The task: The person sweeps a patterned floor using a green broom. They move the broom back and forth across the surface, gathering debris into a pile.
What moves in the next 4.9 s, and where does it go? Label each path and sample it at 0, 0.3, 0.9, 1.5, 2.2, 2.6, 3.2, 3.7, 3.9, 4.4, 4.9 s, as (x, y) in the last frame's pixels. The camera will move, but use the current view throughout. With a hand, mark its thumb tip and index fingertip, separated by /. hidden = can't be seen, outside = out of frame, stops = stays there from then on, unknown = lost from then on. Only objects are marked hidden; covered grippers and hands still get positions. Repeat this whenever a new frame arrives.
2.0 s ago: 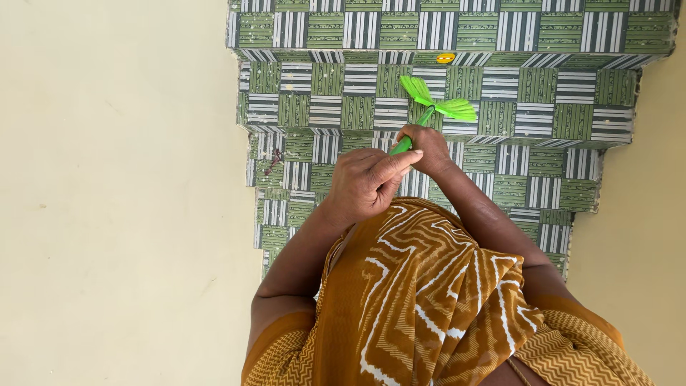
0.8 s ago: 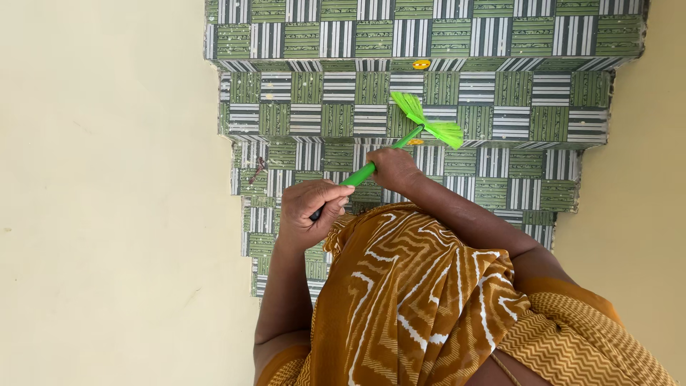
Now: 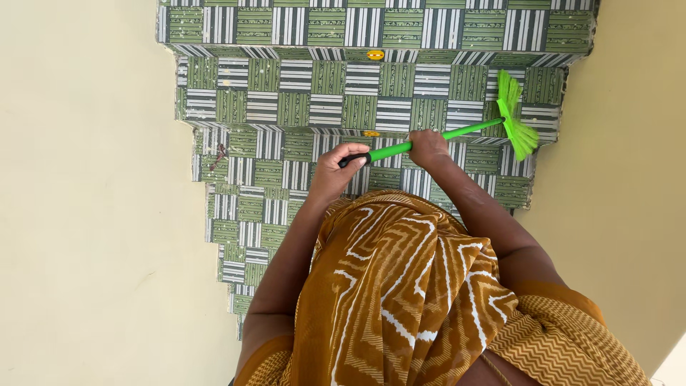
green broom with black handle tip: (447, 136) (375, 137) (479, 117) (465, 118) (461, 121) (489, 118) (365, 143) (499, 111) (482, 117) (360, 116) (405, 133)
left hand: (364, 161)/(367, 149) (282, 177)/(272, 150) (408, 142)/(410, 129) (400, 139)/(398, 137) (447, 198)/(430, 186) (433, 146)/(431, 145) (380, 262)/(344, 248) (412, 132)/(411, 128) (423, 147)/(423, 144) (357, 171)/(346, 160) (333, 199)/(327, 181)
right hand: (406, 152)/(412, 147) (333, 159)/(339, 156) (441, 132)/(444, 128) (426, 129)/(428, 129) (431, 144)/(438, 138) (454, 131)/(455, 127) (350, 176)/(350, 167) (456, 122)/(461, 120) (450, 128)/(452, 126) (333, 142)/(343, 137) (378, 147)/(375, 144)

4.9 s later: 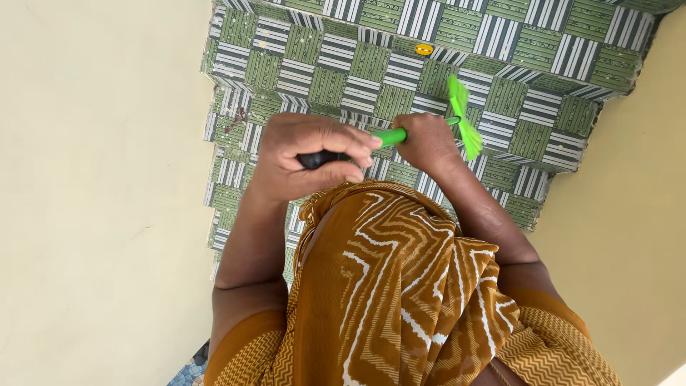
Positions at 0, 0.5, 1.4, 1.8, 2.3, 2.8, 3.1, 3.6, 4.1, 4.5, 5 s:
green broom with black handle tip: (437, 125) (485, 127) (336, 120) (556, 106) (526, 128) (425, 113) (353, 115) (436, 128) (450, 123) (333, 81) (257, 65)
left hand: (360, 177)/(358, 158) (428, 131)/(430, 122) (402, 218)/(375, 194) (497, 148)/(510, 124) (477, 152)/(474, 148) (355, 154)/(351, 142) (313, 201)/(298, 185) (378, 197)/(372, 185) (384, 156)/(382, 150) (283, 157)/(269, 147) (257, 168)/(231, 162)
right hand: (398, 137)/(396, 134) (444, 128)/(448, 125) (342, 157)/(345, 151) (510, 114)/(514, 111) (493, 136)/(503, 133) (396, 124)/(402, 125) (323, 135)/(340, 134) (410, 140)/(410, 138) (415, 129)/(416, 131) (317, 104)/(315, 101) (268, 100)/(263, 95)

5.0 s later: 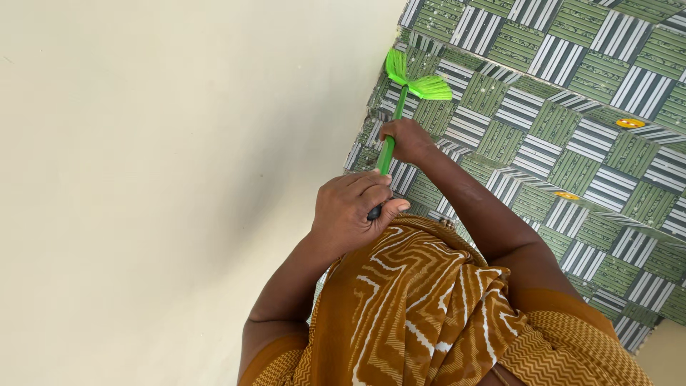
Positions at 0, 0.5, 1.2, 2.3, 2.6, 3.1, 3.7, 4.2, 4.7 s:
green broom with black handle tip: (397, 118) (401, 119) (386, 133) (385, 106) (366, 141) (387, 105) (372, 104) (398, 141) (417, 107)
left hand: (408, 205)/(385, 197) (410, 235)/(379, 217) (398, 252)/(361, 239) (391, 171)/(386, 166) (382, 260)/(382, 231) (399, 163)/(399, 153) (363, 198)/(364, 183) (391, 209)/(402, 191) (439, 185)/(448, 156)
right hand: (387, 145)/(383, 140) (395, 150)/(394, 147) (380, 166)/(379, 163) (373, 133)/(375, 128) (364, 173)/(364, 170) (375, 130)/(381, 120) (364, 131)/(364, 130) (386, 168)/(385, 166) (410, 126)/(407, 117)

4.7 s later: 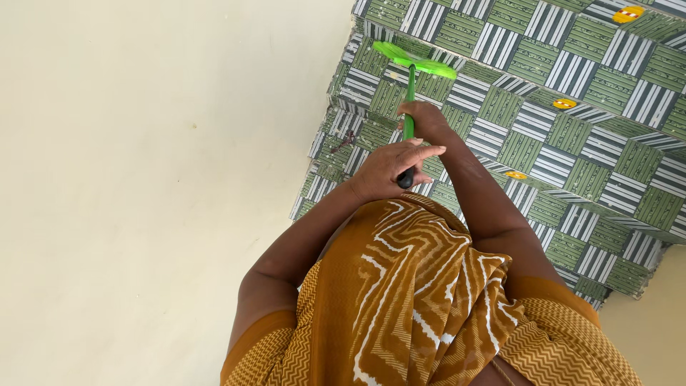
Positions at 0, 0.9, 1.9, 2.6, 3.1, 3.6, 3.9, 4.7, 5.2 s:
green broom with black handle tip: (409, 104) (438, 116) (467, 149) (468, 158) (418, 142) (488, 137) (542, 152) (566, 169) (647, 151)
left hand: (431, 185)/(442, 156) (430, 198)/(438, 180) (470, 212)/(477, 194) (407, 194)/(410, 184) (348, 201)/(346, 180) (401, 140)/(401, 136) (465, 147)/(468, 140) (505, 124)/(505, 123) (573, 151)/(582, 140)
right hand: (401, 122)/(398, 114) (418, 139)/(417, 134) (436, 176)/(433, 170) (425, 174)/(424, 173) (369, 166)/(372, 162) (445, 147)/(448, 146) (491, 157)/(497, 156) (505, 163)/(504, 161) (580, 155)/(592, 150)

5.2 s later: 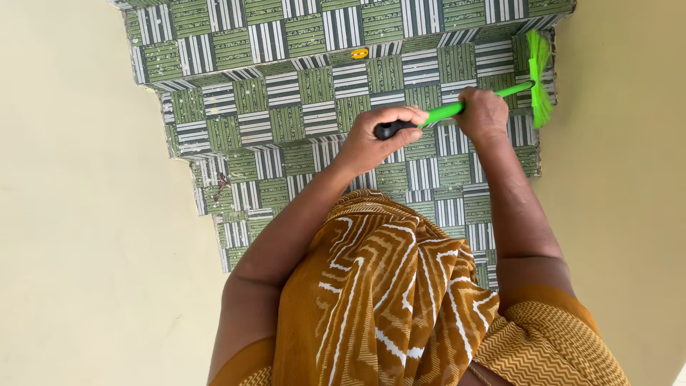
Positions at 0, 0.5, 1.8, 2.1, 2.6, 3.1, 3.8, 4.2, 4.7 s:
green broom with black handle tip: (496, 95) (470, 103) (554, 31) (464, 28) (292, 56) (206, 72) (231, 143) (290, 77) (310, 83)
left hand: (418, 137)/(421, 123) (402, 129)/(403, 127) (521, 59)/(516, 48) (407, 72)/(403, 65) (240, 129)/(234, 125) (219, 153)/(201, 152) (222, 297)/(185, 290) (321, 168)/(304, 164) (347, 211)/(319, 199)
right hand: (453, 111)/(461, 101) (440, 114)/(445, 108) (525, 44)/(530, 26) (438, 47)/(441, 37) (290, 81)/(287, 79) (236, 96)/(231, 94) (268, 161)/(267, 159) (299, 102)/(301, 91) (324, 98)/(324, 88)

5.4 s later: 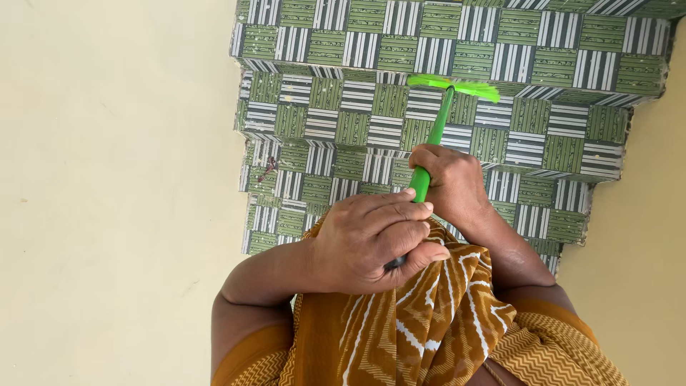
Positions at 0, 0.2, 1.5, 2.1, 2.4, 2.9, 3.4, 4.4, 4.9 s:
green broom with black handle tip: (433, 142) (456, 96) (486, 75) (492, 117) (593, 60) (532, 72) (394, 63) (295, 65) (420, 64)
left hand: (446, 258)/(417, 235) (456, 193)/(440, 170) (431, 123)/(437, 128) (426, 242)/(433, 216) (524, 54)/(532, 28) (461, 74)/(462, 69) (297, 90)/(297, 82) (302, 130)/(297, 120) (431, 143)/(433, 132)
right hand: (409, 175)/(415, 163) (434, 122)/(438, 119) (453, 93)/(460, 89) (444, 137)/(453, 135) (537, 67)/(551, 56) (488, 81)/(489, 78) (367, 82)/(364, 81) (313, 98)/(311, 98) (418, 98)/(415, 96)

